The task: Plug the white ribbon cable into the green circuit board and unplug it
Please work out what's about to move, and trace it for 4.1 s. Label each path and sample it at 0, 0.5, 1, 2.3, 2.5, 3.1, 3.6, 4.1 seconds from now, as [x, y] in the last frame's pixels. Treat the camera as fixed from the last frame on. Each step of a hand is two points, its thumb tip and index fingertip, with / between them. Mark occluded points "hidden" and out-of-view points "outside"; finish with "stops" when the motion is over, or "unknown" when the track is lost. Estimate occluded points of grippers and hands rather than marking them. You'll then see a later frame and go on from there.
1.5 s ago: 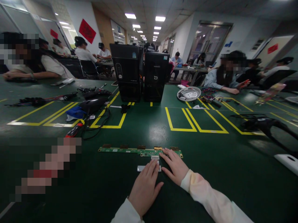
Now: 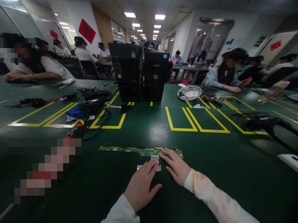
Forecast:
white ribbon cable: [148, 167] [155, 168] [145, 174] [154, 168] [154, 168] [149, 170] [145, 176] [144, 175]
left hand: [159, 185]/[160, 164] [156, 183]/[159, 163] [147, 164]/[148, 160] [154, 174]/[157, 164] [152, 171]/[156, 165] [149, 168]/[149, 160] [141, 167]/[142, 164] [134, 167]/[132, 173]
right hand: [168, 166]/[160, 155] [169, 166]/[160, 155] [169, 166]/[160, 156] [169, 166]/[160, 155] [169, 166]/[160, 155] [169, 166]/[160, 155] [169, 166]/[160, 156] [165, 168]/[156, 162]

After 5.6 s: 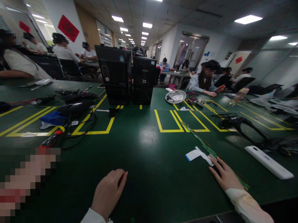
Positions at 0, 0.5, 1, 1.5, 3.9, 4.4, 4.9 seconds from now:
long green circuit board: [207, 148] [217, 146] [225, 144] [228, 149] hidden [187, 147] [140, 152]
white ribbon cable: [197, 154] [206, 152] [215, 149] [197, 151] [139, 169] [139, 170] [138, 171]
left hand: [125, 175]/[125, 178] [125, 175]/[126, 178] [125, 175]/[127, 177] [125, 175]/[127, 177] [134, 183]/[142, 173] [136, 184]/[143, 172] [135, 181]/[140, 173]

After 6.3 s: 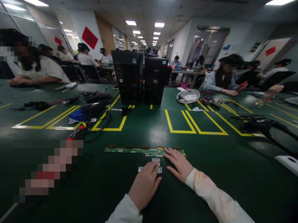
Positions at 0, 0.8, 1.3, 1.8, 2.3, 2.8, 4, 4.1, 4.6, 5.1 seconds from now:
long green circuit board: [145, 152] [144, 152] [144, 151] [144, 151] [143, 150] [143, 149] [143, 150] [143, 150] [156, 150] [195, 148]
white ribbon cable: [150, 169] [149, 169] [150, 169] [154, 168] [149, 182] [146, 185] [146, 173] [146, 173] [153, 172] [184, 157]
left hand: [159, 177]/[161, 166] [163, 179]/[164, 166] [165, 182]/[164, 165] [162, 182]/[163, 165] [158, 182]/[162, 163] [155, 179]/[161, 162] [130, 176]/[135, 166] [130, 174]/[135, 165] stops

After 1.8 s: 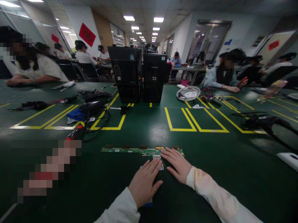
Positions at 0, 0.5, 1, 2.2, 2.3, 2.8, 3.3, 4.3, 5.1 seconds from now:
long green circuit board: [142, 151] [142, 150] [141, 148] [142, 149] [142, 149] [155, 149] [194, 148] [245, 145] [245, 140]
white ribbon cable: [154, 167] [149, 181] [145, 185] [146, 172] [146, 172] [153, 170] [185, 155] [228, 141] [229, 139]
left hand: [162, 182]/[163, 163] [157, 181]/[162, 162] [155, 178]/[161, 161] [129, 175]/[134, 165] [130, 174]/[134, 164] stops

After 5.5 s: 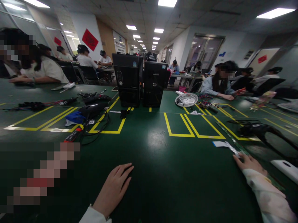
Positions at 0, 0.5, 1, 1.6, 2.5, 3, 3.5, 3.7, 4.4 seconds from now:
long green circuit board: [240, 147] [242, 150] [244, 156] [244, 156] [244, 156] [243, 153] [229, 154] [224, 156] [220, 158]
white ribbon cable: [225, 145] [225, 144] [224, 148] [199, 158] [144, 178] stops

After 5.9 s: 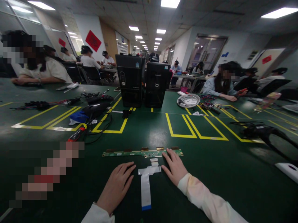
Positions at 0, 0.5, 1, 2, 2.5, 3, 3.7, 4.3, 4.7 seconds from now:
white ribbon cable: [146, 178] [147, 178] [151, 173] [149, 173] [148, 173] [148, 173] [150, 172] [148, 171] [147, 171]
left hand: [131, 177]/[135, 166] [145, 179]/[149, 169] [158, 182]/[159, 169] [159, 185]/[160, 170] [161, 187]/[159, 169] [161, 186]/[160, 169] [159, 186]/[160, 168] [162, 187]/[161, 170] [160, 186]/[159, 168]
right hand: [163, 165]/[163, 153] [165, 163]/[162, 154] [165, 166]/[159, 157] [167, 169]/[159, 160] [167, 169]/[159, 160] [167, 171]/[159, 160] [167, 172]/[159, 160] [167, 169]/[159, 160] [167, 169]/[160, 159]

